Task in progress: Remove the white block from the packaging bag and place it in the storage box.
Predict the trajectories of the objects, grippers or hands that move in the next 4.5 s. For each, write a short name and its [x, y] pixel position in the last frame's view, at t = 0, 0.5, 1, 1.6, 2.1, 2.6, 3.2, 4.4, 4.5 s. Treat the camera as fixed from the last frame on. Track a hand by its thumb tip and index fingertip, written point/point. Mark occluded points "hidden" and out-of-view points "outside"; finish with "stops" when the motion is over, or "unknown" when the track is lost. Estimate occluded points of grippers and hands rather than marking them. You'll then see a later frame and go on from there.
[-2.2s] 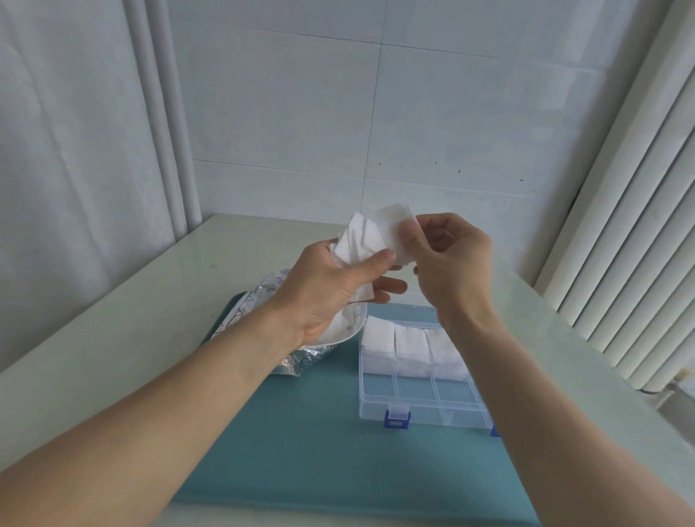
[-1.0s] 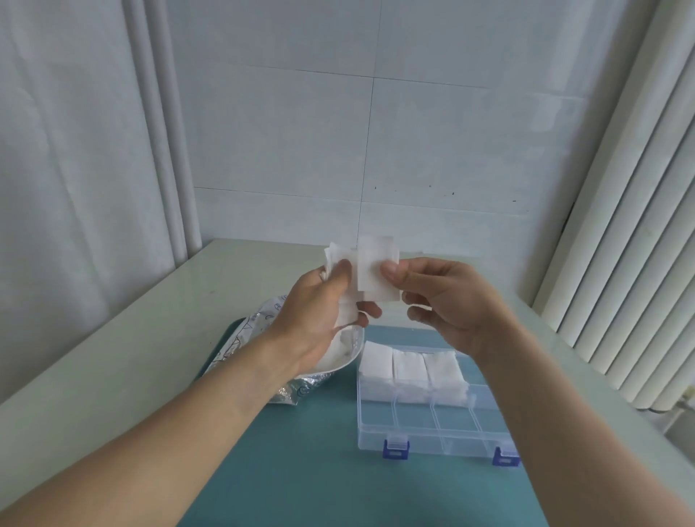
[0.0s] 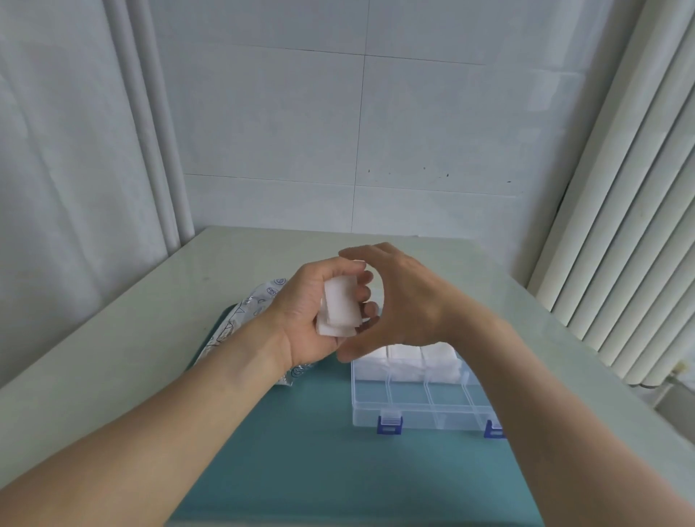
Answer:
stack of white cotton pads: [341, 304] [352, 296] [357, 319] [355, 326] [374, 340] [452, 295] [458, 336] [459, 321] [470, 329]
left hand: [374, 275]/[375, 272] [391, 289]/[389, 279] [395, 302]/[395, 291] [392, 312]/[393, 298] [410, 359]/[411, 324] [413, 337]/[414, 315] [448, 386]/[446, 354] [409, 364]/[394, 367] [408, 365]/[391, 368]
right hand: [337, 351]/[335, 267] [330, 333]/[341, 265] [334, 359]/[332, 276] [346, 357]/[338, 288] [374, 331]/[376, 330] [458, 284]/[446, 278] [458, 322]/[456, 312] [464, 303]/[475, 300] [469, 312]/[480, 308]

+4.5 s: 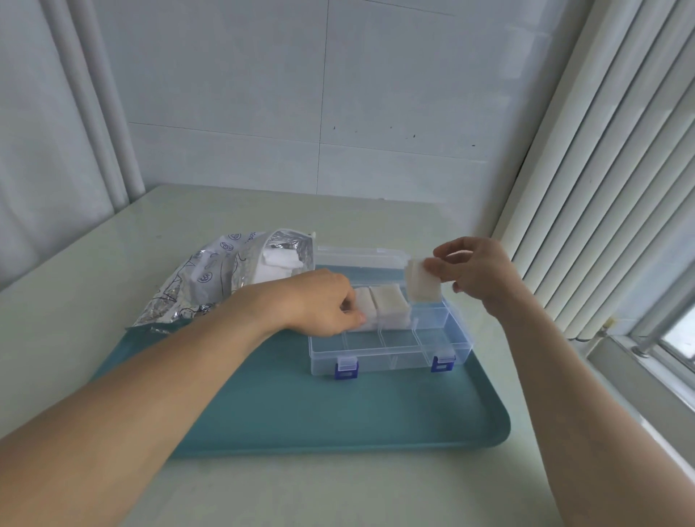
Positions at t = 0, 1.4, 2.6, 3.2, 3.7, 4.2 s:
silver foil packaging bag: [230, 276] [230, 291] [208, 284] [225, 276] stops
stack of white cotton pads: [422, 280] hidden [420, 310] stops
stack of white cotton pads: hidden [270, 255] [264, 233] [359, 247] [378, 275] [369, 282]
left hand: [363, 316]/[348, 320] [255, 254]/[237, 260] [233, 227]/[213, 246] [369, 277]/[384, 257] [365, 294]/[390, 273] [367, 254]/[395, 292]
right hand: [423, 266]/[433, 263] [290, 262]/[293, 269] [278, 236]/[280, 231] [369, 246]/[362, 253] [388, 254]/[391, 259] [360, 285]/[388, 278]

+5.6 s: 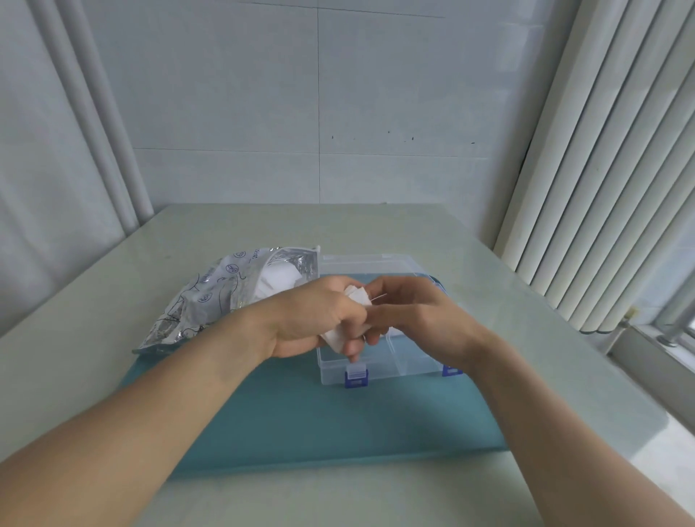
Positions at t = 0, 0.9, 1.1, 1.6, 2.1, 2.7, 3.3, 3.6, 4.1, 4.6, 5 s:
silver foil packaging bag: [233, 293] [245, 314] [243, 316] [228, 305] [209, 307] [201, 310] [204, 298] stops
stack of white cotton pads: [347, 318] [360, 303] [360, 305] [353, 300] stops
stack of white cotton pads: hidden hidden hidden hidden hidden [245, 287] [302, 231] [331, 245] [347, 270] [351, 282] [385, 269]
left hand: [359, 334]/[379, 320] [279, 273]/[290, 253] [282, 273]/[293, 253] [242, 267]/[272, 245] [234, 261]/[255, 237] [224, 258]/[254, 241] [303, 250]/[303, 236] [327, 246]/[330, 247] [352, 248]/[360, 258] [338, 261]/[339, 262] [330, 250]/[338, 246]
right hand: [361, 313]/[359, 312] [370, 293]/[378, 286] [361, 297]/[378, 281] [326, 254]/[311, 252] [237, 297]/[248, 294] [245, 295]/[252, 288] [311, 230]/[307, 234] [349, 245]/[335, 234] [367, 244]/[339, 232] [355, 279]/[355, 273] [395, 259]/[383, 255]

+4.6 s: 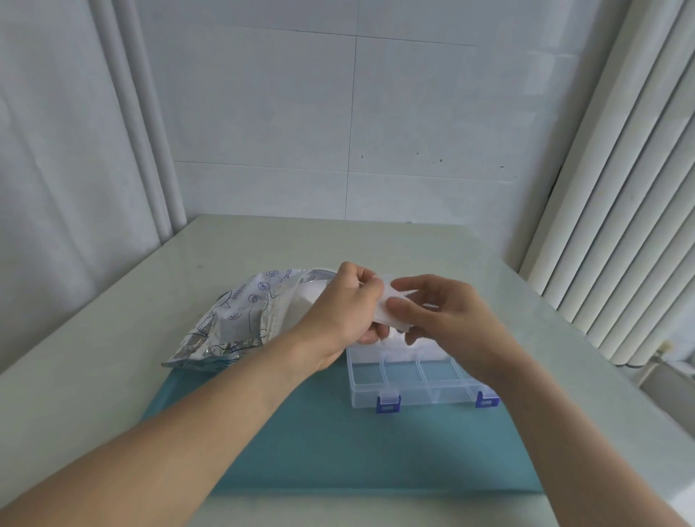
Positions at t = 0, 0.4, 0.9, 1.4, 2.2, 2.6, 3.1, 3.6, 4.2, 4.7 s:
silver foil packaging bag: [255, 315] [255, 315] [270, 330] [266, 327] [248, 327] [251, 322] [256, 317] stops
stack of white cotton pads: [393, 308] [424, 296] [426, 323] [412, 321] [412, 321] [412, 321] hidden hidden hidden hidden
loose bunch of white cotton pads: hidden hidden hidden hidden [285, 318] [340, 274] [390, 303] [372, 345] [375, 329] [385, 350]
left hand: [374, 284]/[376, 285] [368, 272]/[375, 268] [296, 291]/[315, 282] [289, 289]/[320, 268] [274, 284]/[305, 272] [296, 265]/[312, 253] [395, 283]/[384, 289] [369, 352]/[368, 320] [358, 356]/[359, 315] [370, 356]/[367, 338]
right hand: [392, 303]/[390, 296] [430, 284]/[418, 278] [417, 323]/[435, 305] [423, 304]/[429, 294] [289, 315]/[287, 300] [346, 271]/[355, 271] [390, 304]/[390, 301] [382, 334]/[389, 329] [389, 321]/[393, 318] [398, 353]/[389, 333]

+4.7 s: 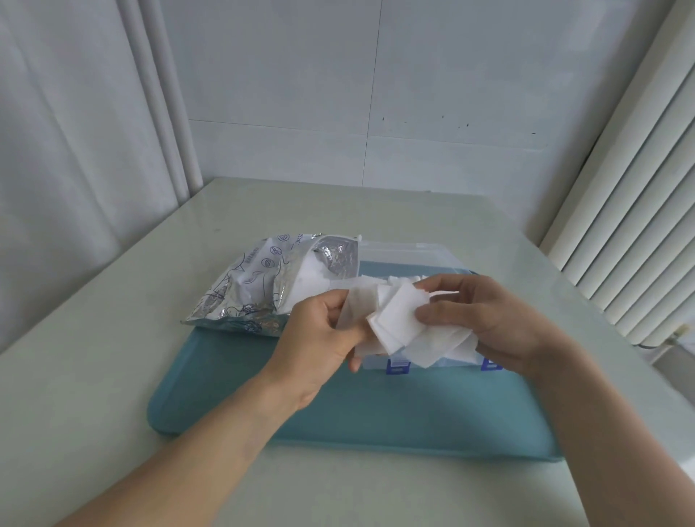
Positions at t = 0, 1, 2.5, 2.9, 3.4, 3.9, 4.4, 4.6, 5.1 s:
loose bunch of white cotton pads: [402, 319] [389, 319] [381, 328] [367, 316] [354, 304] [368, 316] [374, 323] [375, 334] [371, 332]
left hand: [386, 325]/[384, 307] [394, 304]/[411, 315] [377, 335]/[376, 335] [369, 302]/[388, 304] [355, 295]/[364, 287] [378, 320]/[395, 310] [363, 293]/[391, 302] [370, 294]/[405, 313] [384, 305]/[416, 333]
right hand: [415, 323]/[407, 303] [385, 283]/[406, 281] [384, 330]/[404, 298] [389, 290]/[406, 292] [386, 307]/[390, 307] [389, 316]/[400, 293] [419, 314]/[425, 311] [406, 335]/[409, 316] [374, 314]/[390, 294]

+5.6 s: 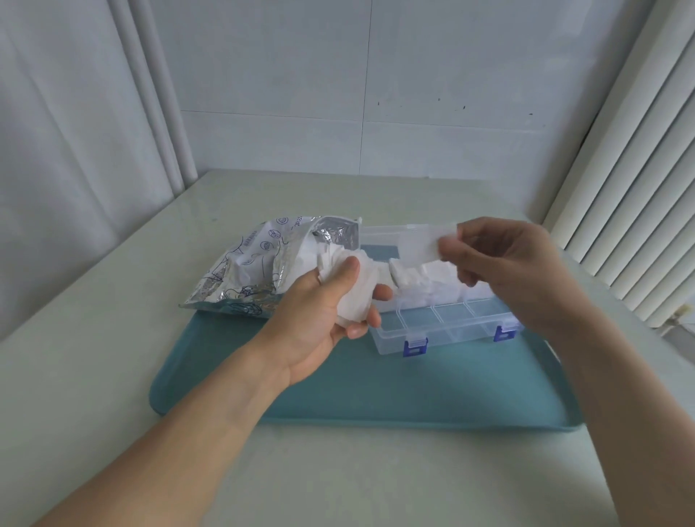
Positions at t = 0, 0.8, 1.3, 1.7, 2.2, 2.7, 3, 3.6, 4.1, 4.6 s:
loose bunch of white cotton pads: [353, 285] [371, 301] [391, 339] [382, 310] [371, 312] [391, 326] [387, 292] [381, 303] [392, 309] [388, 307]
left hand: [362, 263]/[379, 278] [412, 307]/[425, 290] [421, 394]/[436, 379] [414, 319]/[432, 320] [412, 323]/[419, 314] [410, 364]/[444, 365] [406, 318]/[431, 321] [405, 299]/[424, 322] [391, 277]/[433, 332] [386, 273]/[429, 315]
right hand: [440, 250]/[442, 255] [362, 353]/[353, 269] [379, 294]/[380, 308] [438, 233]/[434, 246] [388, 290]/[392, 266] [401, 272]/[399, 291] [433, 232]/[427, 250] [389, 284]/[398, 271] [404, 311]/[419, 289] [421, 260]/[423, 270]

